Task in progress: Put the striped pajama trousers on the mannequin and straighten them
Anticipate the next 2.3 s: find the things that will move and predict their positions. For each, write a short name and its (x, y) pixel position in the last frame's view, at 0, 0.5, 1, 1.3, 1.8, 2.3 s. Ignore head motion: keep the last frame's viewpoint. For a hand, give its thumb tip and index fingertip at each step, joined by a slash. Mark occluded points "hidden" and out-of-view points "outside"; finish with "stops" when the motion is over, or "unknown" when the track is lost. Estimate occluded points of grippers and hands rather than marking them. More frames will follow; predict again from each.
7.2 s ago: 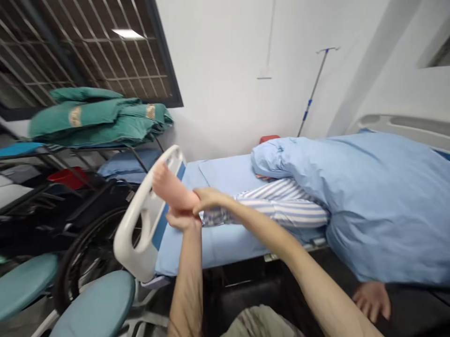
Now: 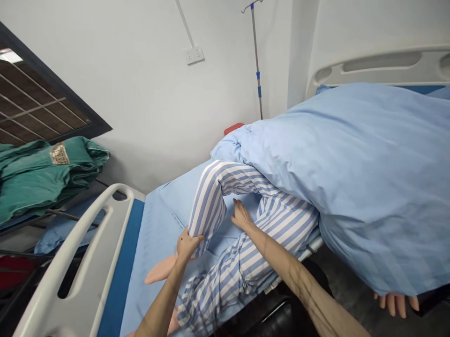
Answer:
mannequin's right leg in striped pajamas: (214, 180) (209, 214) (209, 194) (219, 177) (216, 182) (209, 217)
left hand: (201, 234)/(195, 229) (148, 270)/(149, 257) (156, 260)/(154, 249) (203, 247)/(198, 239) (190, 249)/(187, 240) (138, 263)/(141, 251)

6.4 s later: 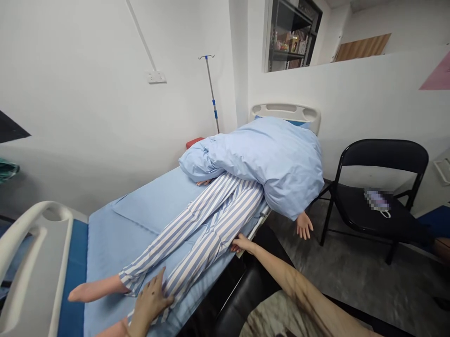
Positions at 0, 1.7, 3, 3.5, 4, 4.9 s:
mannequin's left leg in striped pajamas: (202, 251) (211, 242) (209, 240) (217, 221) (235, 193) (213, 229)
left hand: (174, 290)/(171, 265) (182, 284)/(172, 280) unknown

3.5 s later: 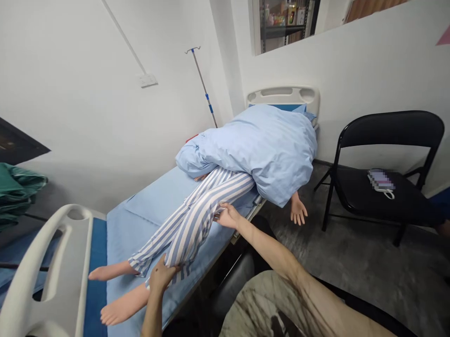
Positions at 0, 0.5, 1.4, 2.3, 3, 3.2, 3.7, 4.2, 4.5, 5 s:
mannequin's left leg in striped pajamas: (200, 213) (213, 187) (197, 221) (211, 216) (221, 198) (225, 188) (217, 205) (209, 232) (209, 228) (217, 205)
right hand: (220, 206)/(215, 206) (229, 182)/(225, 182) (220, 214)/(220, 212) (235, 202)/(228, 203) unknown

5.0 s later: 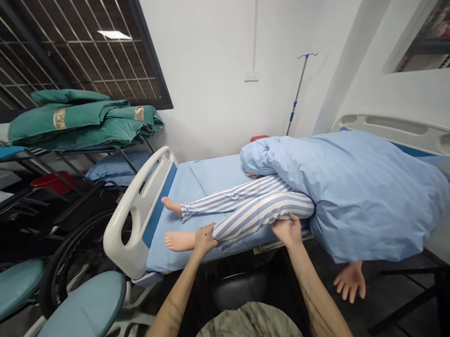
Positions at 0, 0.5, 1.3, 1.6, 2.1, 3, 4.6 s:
mannequin's left leg in striped pajamas: (267, 209) (275, 195) (274, 197) (273, 198) (245, 217) (243, 225) (238, 225)
left hand: (215, 238)/(217, 228) (239, 228)/(238, 219) (239, 230)/(238, 221) (236, 230)/(236, 221) (195, 238)/(200, 229) (193, 235)/(198, 228) (201, 224)/(201, 230)
right hand: (288, 212)/(284, 210) (296, 203)/(292, 201) (289, 203)/(287, 202) (287, 205)/(285, 202) (254, 221)/(256, 221) (250, 237)/(255, 238) (236, 215)/(236, 218)

